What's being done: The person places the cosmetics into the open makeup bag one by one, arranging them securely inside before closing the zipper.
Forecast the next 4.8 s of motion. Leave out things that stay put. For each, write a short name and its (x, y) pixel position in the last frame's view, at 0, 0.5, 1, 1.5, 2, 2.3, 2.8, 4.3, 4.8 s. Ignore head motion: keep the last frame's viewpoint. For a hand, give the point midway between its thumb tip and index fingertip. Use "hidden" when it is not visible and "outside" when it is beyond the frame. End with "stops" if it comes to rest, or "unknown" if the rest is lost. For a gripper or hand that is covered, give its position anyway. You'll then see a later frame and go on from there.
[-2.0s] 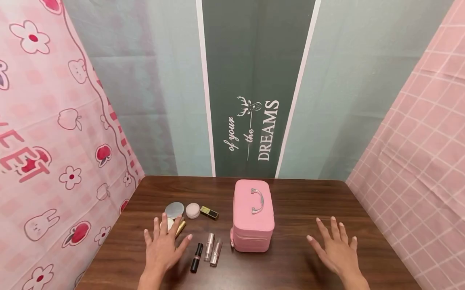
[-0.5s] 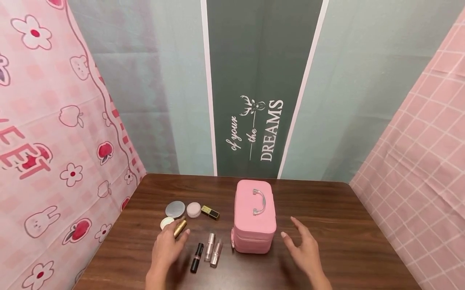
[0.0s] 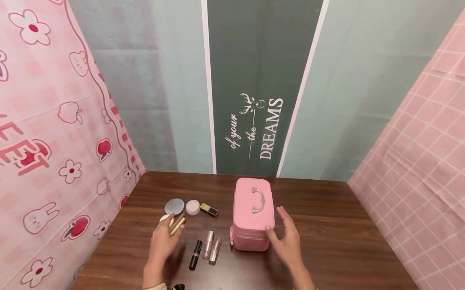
left hand: (180, 223) (176, 217) (174, 214) (174, 211) (175, 212) (176, 210) (176, 211) (175, 215) (180, 216)
right hand: (278, 220) (259, 216) (256, 215) (248, 225) (248, 225) (248, 225) (249, 226) (264, 223) (274, 219)

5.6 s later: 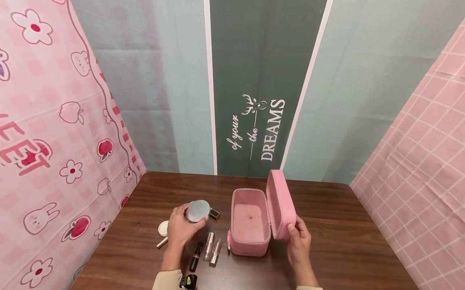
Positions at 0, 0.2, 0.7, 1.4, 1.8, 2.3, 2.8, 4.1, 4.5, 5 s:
round silver compact: (198, 211) (202, 210) (210, 208) (220, 206) (228, 204) (234, 202) (245, 197) hidden hidden hidden
left hand: (201, 214) (205, 213) (214, 211) (224, 209) (232, 207) (239, 205) (248, 201) (257, 204) (259, 205) (261, 207)
right hand: (296, 221) (294, 219) (295, 217) (298, 219) (302, 222) (305, 226) stops

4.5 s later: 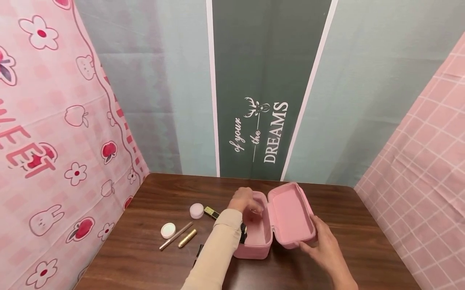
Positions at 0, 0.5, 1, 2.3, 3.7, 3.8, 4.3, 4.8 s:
left hand: (262, 209) (263, 211) (260, 212) (249, 214) (211, 216) (210, 217) (206, 221) (201, 217)

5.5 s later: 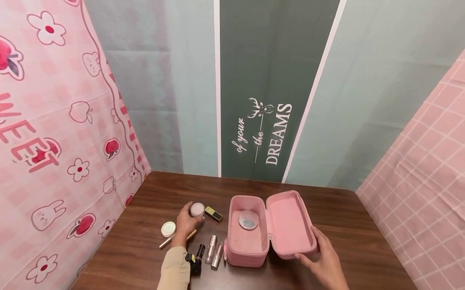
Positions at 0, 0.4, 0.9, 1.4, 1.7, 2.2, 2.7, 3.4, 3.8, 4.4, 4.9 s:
small pale pink jar: (197, 209) (198, 209) (197, 210) (197, 208) (196, 210) (204, 214) (208, 213) (221, 213) (227, 214) (240, 215) (245, 214)
left hand: (201, 212) (201, 211) (200, 213) (200, 210) (200, 212) (209, 218) (214, 216) (226, 217) (231, 218) (243, 220) (248, 218)

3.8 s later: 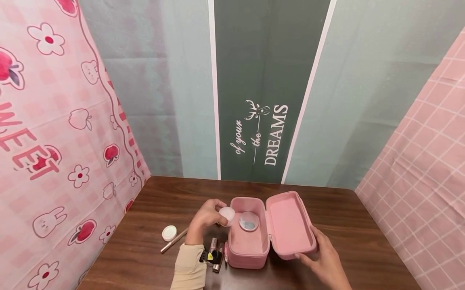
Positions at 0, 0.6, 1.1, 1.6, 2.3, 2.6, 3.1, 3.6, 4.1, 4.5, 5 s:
small pale pink jar: (227, 215) (239, 216) (244, 215) (248, 216) (255, 224) (256, 228) (258, 230) (252, 243) stops
left hand: (231, 219) (242, 221) (248, 219) (251, 218) (258, 227) (259, 232) (260, 233) (258, 232) (256, 221) (256, 221) (249, 218)

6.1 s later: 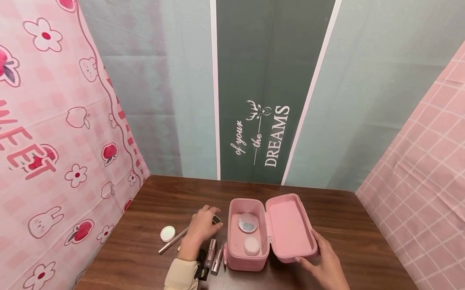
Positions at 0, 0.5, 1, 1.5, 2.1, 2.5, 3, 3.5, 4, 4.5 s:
left hand: (224, 220) (221, 224) (219, 225) (214, 226) (196, 226) (182, 229) (172, 230) (167, 232) (168, 236) (169, 231)

